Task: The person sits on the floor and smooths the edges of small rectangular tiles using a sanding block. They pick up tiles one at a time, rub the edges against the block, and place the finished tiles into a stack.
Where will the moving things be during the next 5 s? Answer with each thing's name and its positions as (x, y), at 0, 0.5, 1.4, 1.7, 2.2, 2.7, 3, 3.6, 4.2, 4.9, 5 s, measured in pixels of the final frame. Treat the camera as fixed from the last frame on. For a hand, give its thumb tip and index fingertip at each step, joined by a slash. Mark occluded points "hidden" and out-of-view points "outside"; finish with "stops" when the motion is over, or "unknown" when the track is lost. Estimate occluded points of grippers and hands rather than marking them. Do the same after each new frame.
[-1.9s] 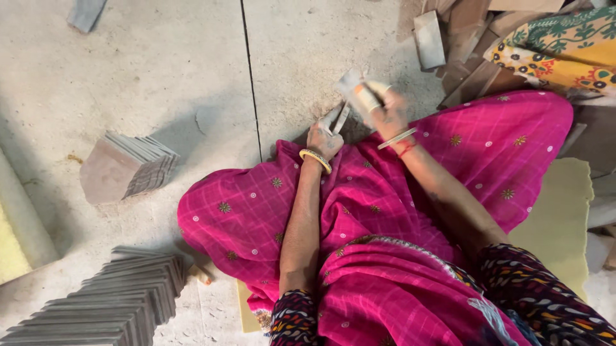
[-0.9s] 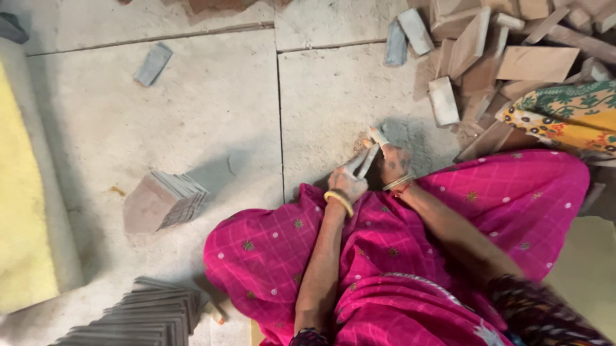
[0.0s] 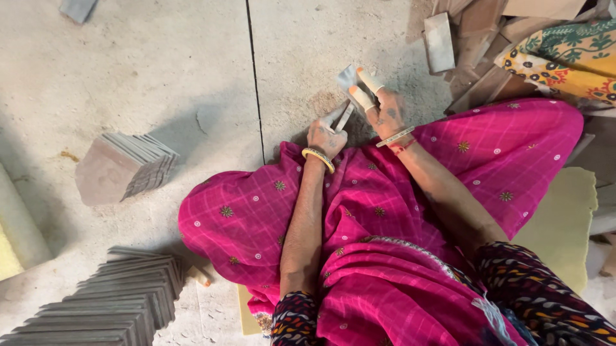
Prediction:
small rectangular tile: (345, 117) (343, 114) (345, 110) (341, 117) (343, 122) (341, 118) (342, 115) (344, 105) (340, 110) (340, 119) (336, 121)
blue-grey sanding block: (355, 86) (351, 92) (377, 85) (351, 101) (349, 104) (345, 98) (350, 91) (382, 81) (350, 94) (353, 89) (351, 89)
left hand: (340, 131)/(343, 104) (338, 126)/(343, 101) (337, 129)/(340, 111) (335, 128)/(340, 106) (341, 127)/(338, 120) (338, 126)/(338, 110) (336, 126)/(338, 107) (334, 125)/(338, 102) (341, 119)/(339, 100) (339, 130)/(342, 113) (335, 132)/(337, 116)
right hand: (368, 100)/(365, 79) (361, 116)/(358, 89) (392, 109)/(382, 89) (371, 119)/(362, 103) (373, 124)/(355, 109) (372, 129)/(355, 120) (370, 133)/(354, 123) (395, 107)/(384, 84) (351, 124)/(353, 96) (348, 98)/(357, 79) (347, 99)/(356, 78)

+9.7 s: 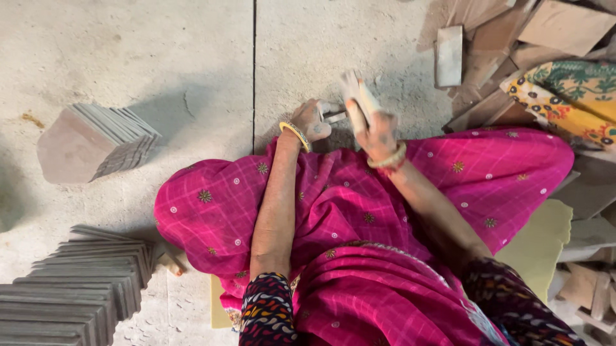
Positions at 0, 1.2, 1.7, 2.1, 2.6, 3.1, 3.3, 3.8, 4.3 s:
small rectangular tile: (337, 117) (337, 118) (335, 115) (335, 114) (344, 117) (350, 117) (348, 118) (358, 117) (355, 122)
blue-grey sanding block: (353, 89) (349, 86) (349, 96) (348, 100) (355, 86) (357, 80) (359, 87) (370, 79) (362, 83)
left hand: (326, 125)/(336, 106) (326, 127)/(337, 110) (329, 120)/(340, 106) (331, 121)/(343, 108) (333, 125)/(345, 108) (340, 124)/(349, 107) (344, 126)/(348, 109) (354, 136)/(359, 103) (358, 134)/(355, 104)
right hand: (350, 104)/(358, 89) (347, 105)/(352, 89) (349, 108)/(355, 89) (351, 112)/(358, 93) (360, 106)/(363, 85) (357, 94)/(365, 78) (363, 106)/(365, 82) (371, 104)/(378, 86) (367, 106)/(371, 84)

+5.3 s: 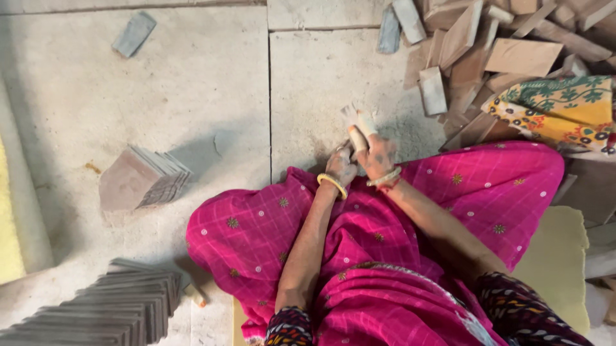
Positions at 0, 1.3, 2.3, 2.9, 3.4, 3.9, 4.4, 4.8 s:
blue-grey sanding block: (355, 120) (356, 127) (347, 127) (388, 102) (356, 116) (354, 117) (389, 125) (344, 123)
left hand: (354, 158)/(358, 139) (349, 170)/(355, 146) (355, 168)/(353, 153) (346, 166)/(346, 140) (346, 169)/(349, 142) (345, 168)/(352, 144) (344, 163)/(351, 143) (337, 165)/(348, 144)
right hand: (361, 135)/(364, 121) (360, 149)/(364, 130) (356, 144)/(360, 126) (384, 114)/(389, 101) (360, 128)/(362, 109) (358, 127)/(363, 113) (393, 139)/(400, 120) (356, 138)/(351, 124)

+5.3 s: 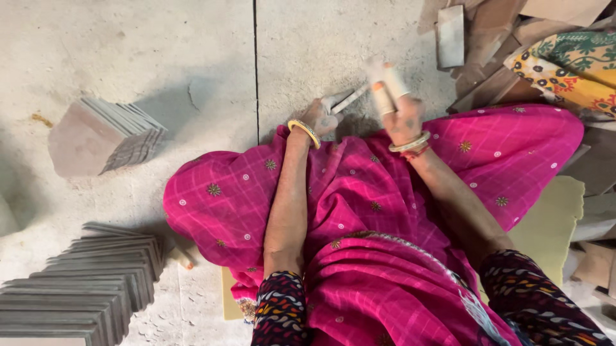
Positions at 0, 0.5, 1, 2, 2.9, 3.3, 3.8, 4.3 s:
small rectangular tile: (350, 99) (344, 101) (343, 106) (360, 95) (351, 105) (356, 100) (356, 110) (364, 106)
blue-grey sanding block: (378, 75) (362, 64) (343, 75) (370, 43) (354, 57) (374, 60) (359, 68) (372, 52)
left hand: (338, 115)/(349, 91) (335, 115)/(347, 95) (353, 115)/(341, 105) (359, 108)/(357, 92) (357, 112)/(356, 96) (358, 107)/(356, 94) (363, 118)/(357, 109) (365, 120)/(362, 111)
right hand: (382, 90)/(389, 68) (368, 84)/(372, 60) (353, 100)/(356, 83) (379, 72)/(383, 65) (361, 83)/(364, 67) (380, 87)/(378, 68) (364, 92)/(371, 77) (380, 90)/(384, 79)

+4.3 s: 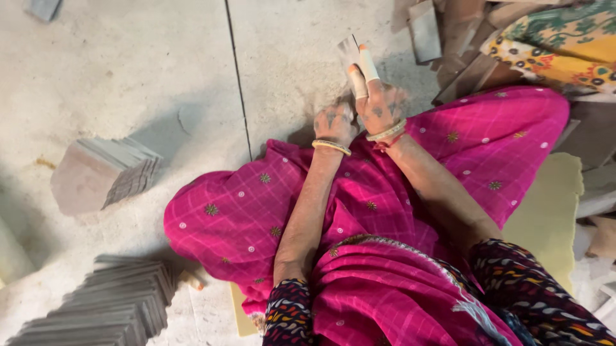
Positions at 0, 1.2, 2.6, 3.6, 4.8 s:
small rectangular tile: (352, 108) (332, 114) (334, 103) (332, 100) (342, 103)
blue-grey sanding block: (351, 55) (334, 70) (362, 62) (359, 61) (333, 97)
left hand: (355, 121)/(350, 113) (326, 129)/(330, 108) (332, 118)/(325, 108) (339, 112)/(334, 69) (342, 115)/(345, 105)
right hand: (365, 90)/(366, 79) (345, 99)/(351, 77) (369, 74)/(366, 55) (366, 76)/(366, 62) (356, 131)/(349, 109)

